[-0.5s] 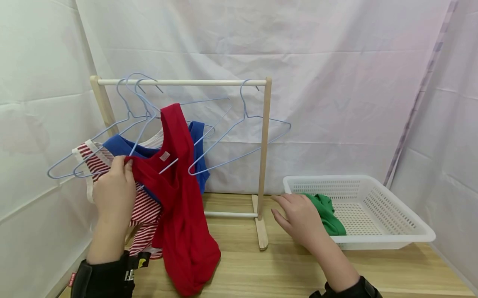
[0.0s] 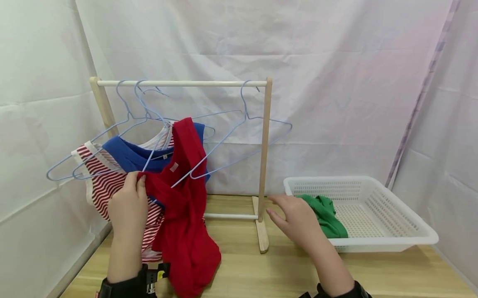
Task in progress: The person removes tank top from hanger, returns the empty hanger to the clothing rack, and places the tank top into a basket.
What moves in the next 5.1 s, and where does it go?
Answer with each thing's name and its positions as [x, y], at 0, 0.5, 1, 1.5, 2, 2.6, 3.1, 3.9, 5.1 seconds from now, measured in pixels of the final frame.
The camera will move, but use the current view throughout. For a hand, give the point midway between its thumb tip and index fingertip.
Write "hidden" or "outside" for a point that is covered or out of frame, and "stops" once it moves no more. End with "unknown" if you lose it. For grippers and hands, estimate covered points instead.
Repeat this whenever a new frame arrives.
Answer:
red tank top: [183, 211] [185, 212] [185, 218] [184, 224] [184, 230] [187, 234] [188, 238] [191, 239] [193, 239]
light blue wire hanger: [174, 147] [179, 154] [183, 165] [187, 177] [189, 190] [201, 201] [208, 209] [211, 219] [218, 222]
left hand: [138, 176] [139, 182] [141, 185] [141, 191] [140, 199] [154, 206] [162, 209] [165, 215] [170, 214]
right hand: [267, 206] [267, 216] [266, 217] [270, 215] [270, 213] [269, 210] [268, 217] [266, 226] [270, 232]

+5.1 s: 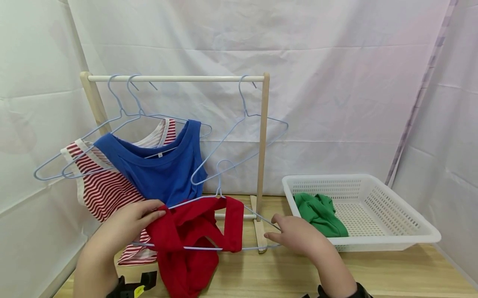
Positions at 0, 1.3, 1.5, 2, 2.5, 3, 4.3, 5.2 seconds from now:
light blue wire hanger: [214, 223] [227, 231] [231, 227] [242, 226] [248, 224] [250, 222] [255, 227] [262, 218]
left hand: [164, 214] [177, 217] [178, 215] [183, 220] [189, 222] [192, 224] [190, 216] [170, 200]
right hand: [268, 232] [263, 233] [264, 227] [262, 221] [258, 215] [256, 215] [265, 213] [274, 206]

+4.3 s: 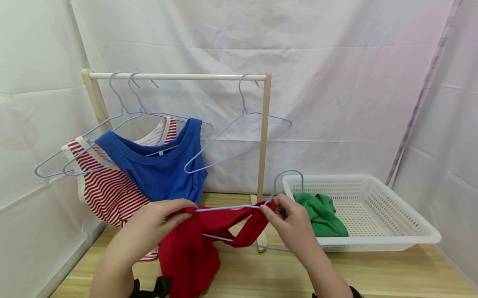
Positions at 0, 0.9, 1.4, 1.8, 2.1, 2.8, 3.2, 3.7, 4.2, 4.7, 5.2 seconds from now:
red tank top: [193, 244] [192, 237] [191, 232] [191, 232] [192, 236] [195, 245] stops
light blue wire hanger: [255, 226] [262, 217] [265, 217] [260, 217] [255, 221] [255, 226] [255, 226] [255, 227] [252, 222] [248, 216] [237, 209]
left hand: [191, 215] [171, 199] [162, 193] [163, 193] [169, 194] [206, 209] [214, 210] [205, 219] [188, 207] [180, 200] [165, 197]
right hand: [265, 213] [275, 206] [277, 203] [275, 206] [267, 210] [262, 210] [261, 209] [263, 209] [264, 209] [267, 205] [267, 204]

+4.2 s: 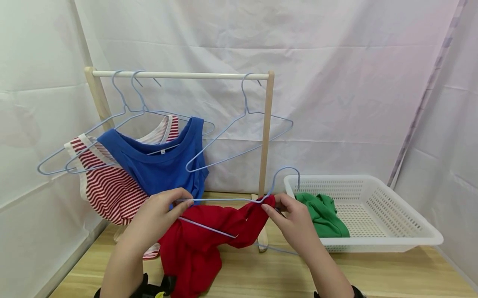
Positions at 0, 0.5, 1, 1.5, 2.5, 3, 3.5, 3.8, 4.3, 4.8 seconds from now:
light blue wire hanger: [254, 222] [250, 215] [238, 209] [230, 202] [215, 192] [211, 189] [205, 185] [204, 176] [191, 157] [161, 142]
left hand: [190, 206] [182, 199] [167, 196] [156, 193] [137, 187] [132, 187] [124, 187] [123, 186] [126, 181] [107, 178]
right hand: [266, 208] [268, 205] [269, 204] [271, 203] [277, 200] [281, 202] [283, 205] [278, 206] [273, 204] [272, 207]

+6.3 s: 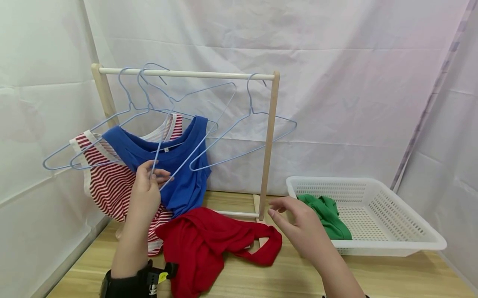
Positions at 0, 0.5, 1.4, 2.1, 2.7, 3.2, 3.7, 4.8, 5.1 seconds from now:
light blue wire hanger: [185, 128] [206, 134] [223, 136] [206, 135] stops
left hand: [151, 166] [165, 165] [184, 165] [147, 159] [160, 169] [177, 182] [190, 200] stops
right hand: [268, 211] [268, 211] [266, 212] [262, 214] [254, 218] [242, 224] [220, 236] [198, 259] [207, 264]

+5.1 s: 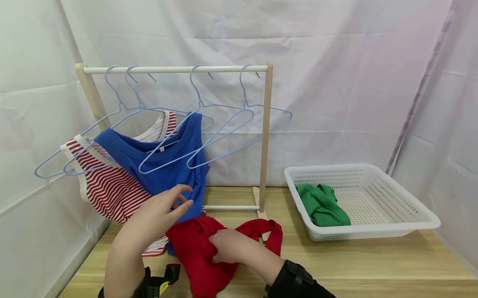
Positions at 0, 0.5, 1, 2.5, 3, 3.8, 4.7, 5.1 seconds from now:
red tank top: [213, 248] [231, 248] [239, 241] [289, 178] [306, 174] [321, 177] [319, 186] [321, 185]
right hand: [211, 259] [234, 249] [247, 236] [303, 168] [317, 162] [330, 163] [318, 175] [306, 187]

